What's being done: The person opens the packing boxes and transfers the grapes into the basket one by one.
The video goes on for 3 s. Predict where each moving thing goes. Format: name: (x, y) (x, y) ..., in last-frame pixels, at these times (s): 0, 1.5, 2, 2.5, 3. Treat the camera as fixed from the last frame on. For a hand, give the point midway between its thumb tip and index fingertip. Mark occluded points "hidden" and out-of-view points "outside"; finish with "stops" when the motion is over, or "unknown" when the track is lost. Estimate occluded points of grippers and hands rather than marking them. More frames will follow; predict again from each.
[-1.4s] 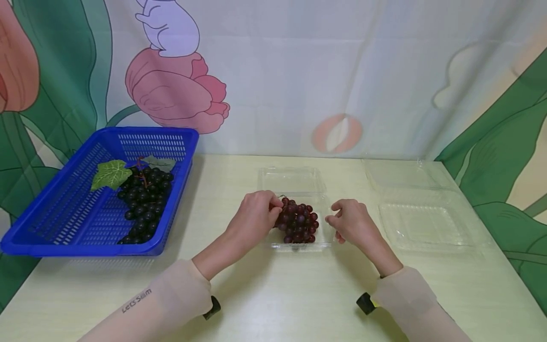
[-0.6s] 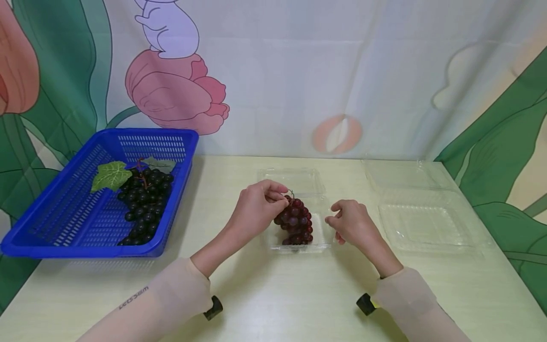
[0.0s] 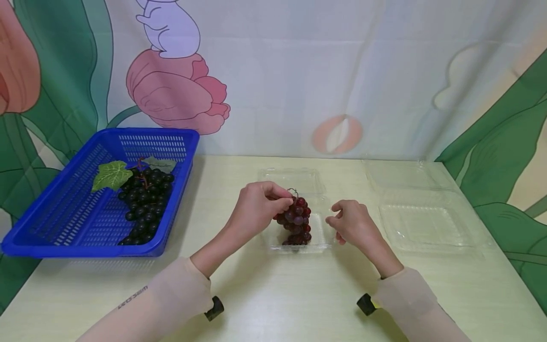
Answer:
bunch of red grapes: (295, 220) (291, 202) (284, 185) (268, 177) (247, 170)
left hand: (284, 198) (281, 171) (274, 155) (258, 146) (239, 138)

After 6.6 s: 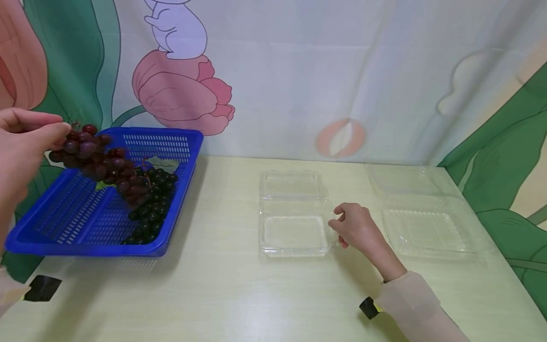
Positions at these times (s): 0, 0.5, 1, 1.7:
bunch of red grapes: (101, 162) (82, 167) (74, 183) (72, 191)
left hand: (81, 127) (64, 131) (58, 143) (61, 155)

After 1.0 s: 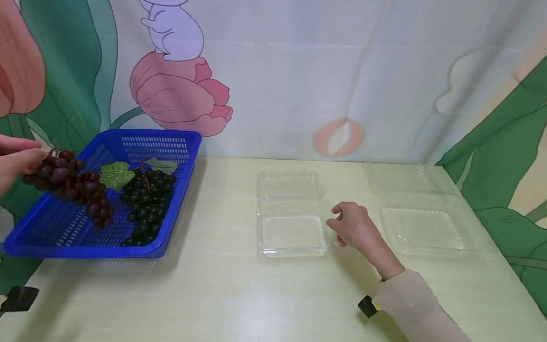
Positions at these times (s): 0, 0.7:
left hand: (56, 146) (59, 157)

